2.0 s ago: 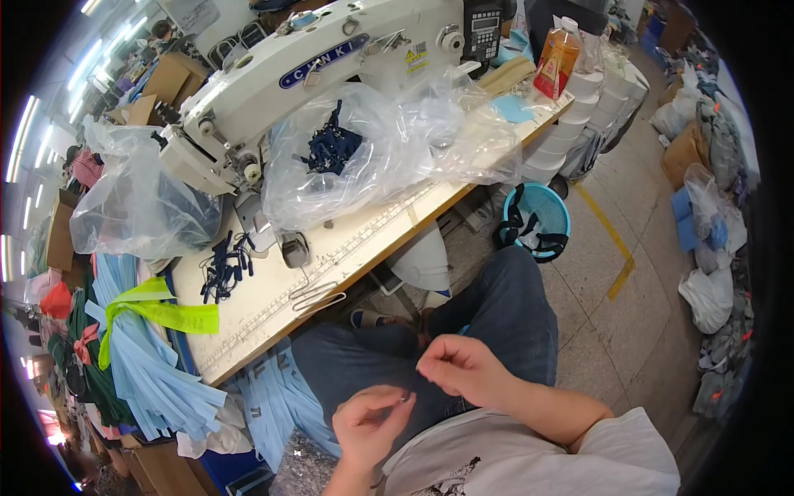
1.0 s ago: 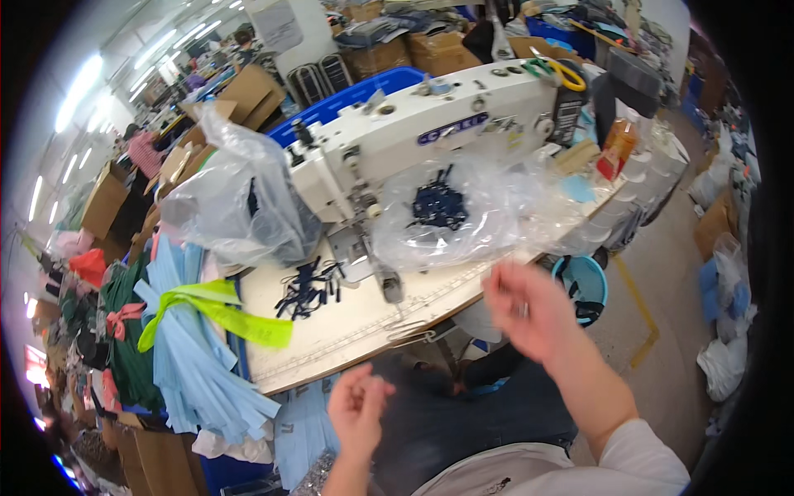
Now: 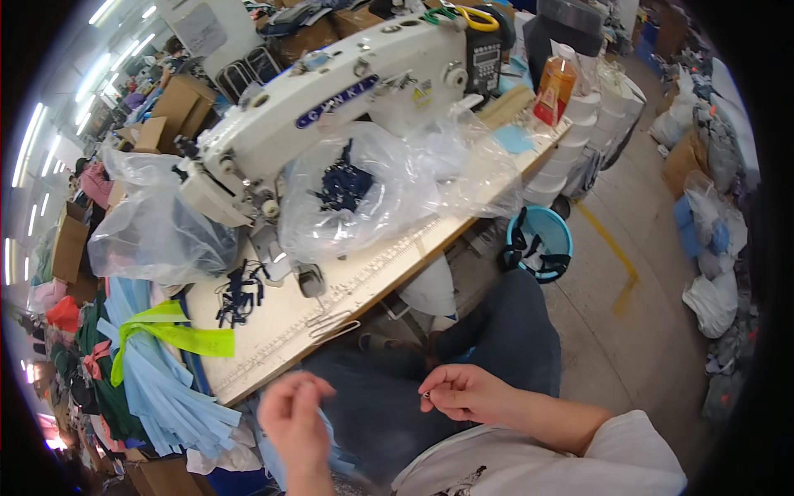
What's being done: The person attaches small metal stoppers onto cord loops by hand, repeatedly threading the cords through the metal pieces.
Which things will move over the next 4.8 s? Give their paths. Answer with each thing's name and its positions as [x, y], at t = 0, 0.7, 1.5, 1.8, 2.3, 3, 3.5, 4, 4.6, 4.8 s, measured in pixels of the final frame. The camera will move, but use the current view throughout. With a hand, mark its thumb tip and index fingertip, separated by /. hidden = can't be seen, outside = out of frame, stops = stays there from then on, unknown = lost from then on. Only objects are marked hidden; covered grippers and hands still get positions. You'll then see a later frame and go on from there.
navy cord loop: [310, 386] [413, 418] [419, 418] [422, 421] [419, 419] [415, 428] [423, 408] [424, 416] [420, 409] [421, 409]
small metal stopper: [426, 396] [423, 412] [423, 413] [425, 417] [423, 416] [414, 424] hidden hidden hidden hidden
left hand: [310, 386]/[305, 378] [414, 424]/[413, 421] [425, 429]/[420, 421] [424, 431]/[423, 424] [419, 427]/[418, 418] [422, 432]/[410, 422] [421, 423]/[413, 412] [422, 425]/[414, 416] [416, 422]/[415, 409] [415, 419]/[414, 408]
right hand: [436, 393]/[419, 392] [432, 423]/[423, 409] [432, 420]/[421, 407] [434, 422]/[421, 410] [433, 420]/[421, 408] [433, 401]/[427, 397] [435, 412]/[430, 402] [436, 408]/[427, 395] [430, 414]/[427, 408] [430, 409]/[433, 400]

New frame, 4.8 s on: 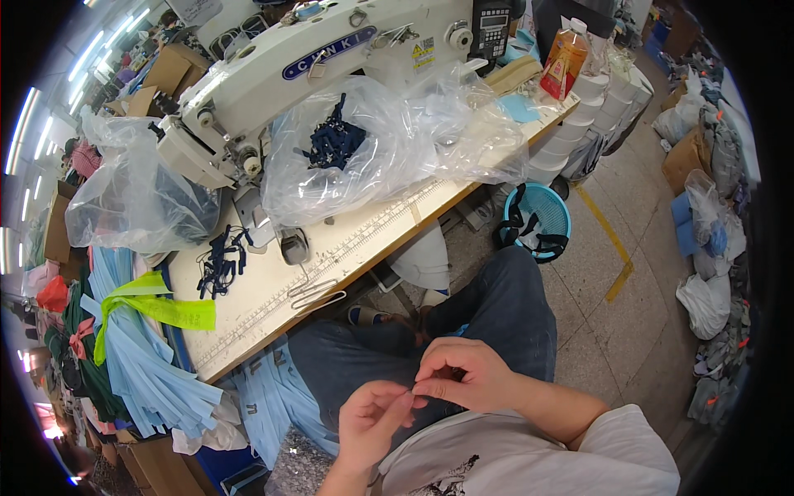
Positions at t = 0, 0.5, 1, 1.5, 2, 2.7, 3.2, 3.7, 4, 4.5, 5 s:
navy cord loop: [412, 391] [414, 390] [418, 377] [413, 385] [409, 382] [388, 369] [338, 370] [297, 364] [296, 361] [320, 342] hidden
small metal stopper: hidden [417, 395] [413, 396] [407, 396] [403, 402] [379, 385] [338, 380] [294, 382] [287, 380] hidden hidden
left hand: [405, 401]/[405, 389] [410, 401]/[403, 387] [412, 403]/[406, 385] [412, 405]/[403, 384] [409, 410]/[398, 393] [377, 398]/[371, 384] [347, 391]/[332, 371] [298, 396]/[283, 375] [295, 392]/[275, 375] [309, 369]/[298, 356] [252, 253]/[242, 247]
right hand: [421, 390]/[425, 381] [427, 377]/[425, 377] [429, 357]/[421, 359] [420, 372]/[416, 369] [420, 359]/[417, 362] [401, 352]/[397, 355] [340, 361]/[342, 356] [301, 343]/[302, 341] [306, 338]/[307, 339] [326, 322]/[328, 321] [400, 179]/[389, 186]

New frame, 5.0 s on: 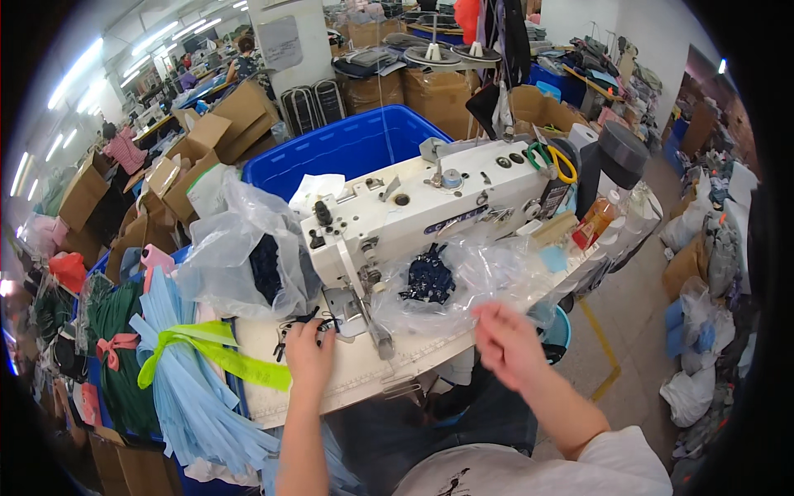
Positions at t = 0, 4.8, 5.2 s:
left hand: [330, 333]/[322, 325] [425, 430]/[424, 420] [435, 432]/[436, 421]
right hand: [484, 321]/[475, 323] [475, 407]/[461, 407] [473, 409]/[460, 410]

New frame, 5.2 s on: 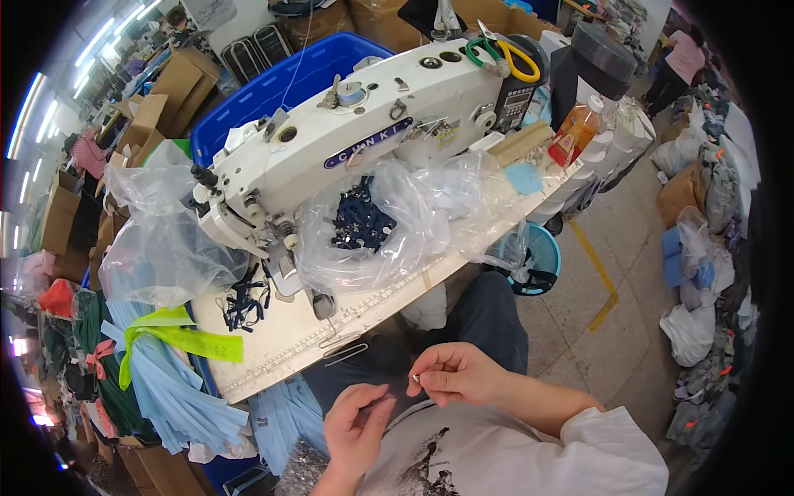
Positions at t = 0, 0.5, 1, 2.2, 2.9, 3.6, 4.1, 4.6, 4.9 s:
navy cord loop: [388, 392] [389, 397] [395, 401] [397, 398] [406, 394] [404, 390] stops
small metal stopper: [414, 378] [407, 387] [404, 396] [403, 393] hidden hidden hidden [398, 394] [397, 397]
left hand: [386, 402]/[385, 389] [387, 406]/[384, 399] [394, 410]/[394, 406] [397, 402]/[392, 394] [401, 410]/[395, 399] [397, 403]/[395, 392] [395, 398]/[388, 384] [398, 401]/[393, 386] [397, 404]/[394, 391]
right hand: [425, 376]/[411, 377] [417, 383]/[403, 383] [412, 397]/[402, 389] [412, 397]/[405, 391] [413, 380]/[408, 372] [418, 390]/[409, 379] [410, 398]/[406, 388] [425, 372]/[421, 372] [412, 386]/[404, 377]

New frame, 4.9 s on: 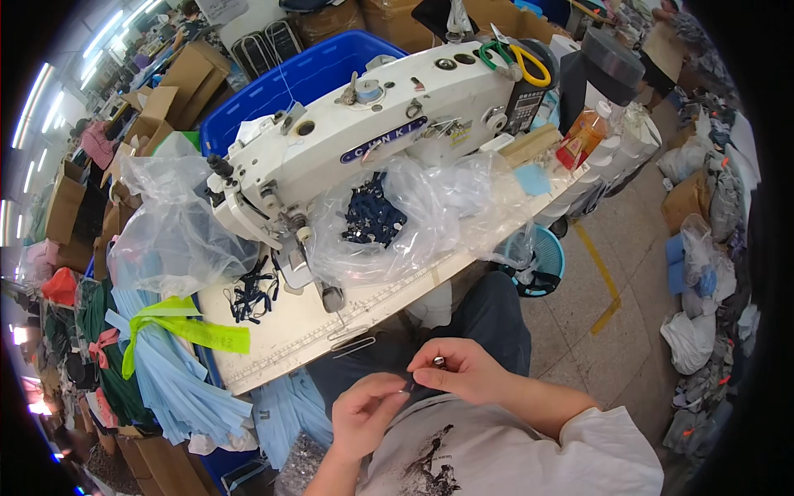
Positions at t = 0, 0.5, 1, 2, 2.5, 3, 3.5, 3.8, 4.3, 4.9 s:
navy cord loop: hidden hidden hidden hidden [332, 361] [399, 387] [403, 387] [408, 385] [406, 383] [402, 379]
left hand: [403, 398]/[401, 384] [405, 392]/[395, 376] [401, 404]/[391, 391] [274, 311]/[269, 310] [329, 365]/[326, 350] [399, 390]/[400, 386] [403, 390]/[400, 389] [404, 392]/[401, 386] stops
right hand: [419, 380]/[411, 371] [418, 382]/[418, 381] [412, 359]/[408, 362] [424, 349]/[414, 359] [421, 361]/[407, 371] [425, 381]/[423, 373] [417, 392]/[415, 379] [421, 373]/[410, 367] [420, 373]/[408, 375] [410, 381]/[402, 371]

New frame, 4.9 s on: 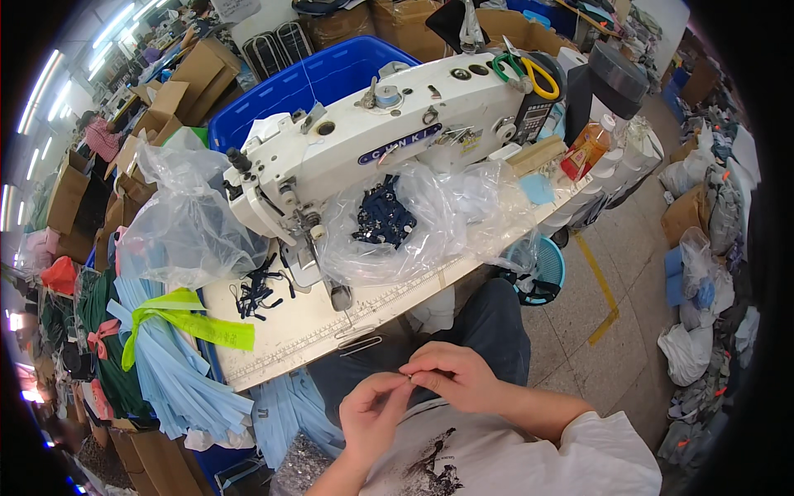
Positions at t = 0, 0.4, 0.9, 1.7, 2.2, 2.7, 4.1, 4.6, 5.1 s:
left hand: [406, 389]/[403, 381] [410, 391]/[400, 378] [409, 380]/[402, 372] [411, 397]/[401, 381] [411, 392]/[407, 378] [406, 389]/[401, 378] [408, 392]/[409, 378] [309, 348]/[305, 338] [276, 311]/[272, 306]
right hand: [416, 380]/[408, 370] [419, 380]/[414, 378] [416, 368]/[413, 369] [421, 369]/[420, 348] [421, 380]/[421, 358] [418, 380]/[419, 365] [419, 344]/[417, 345] [424, 248]/[418, 245] [431, 419]/[416, 410]

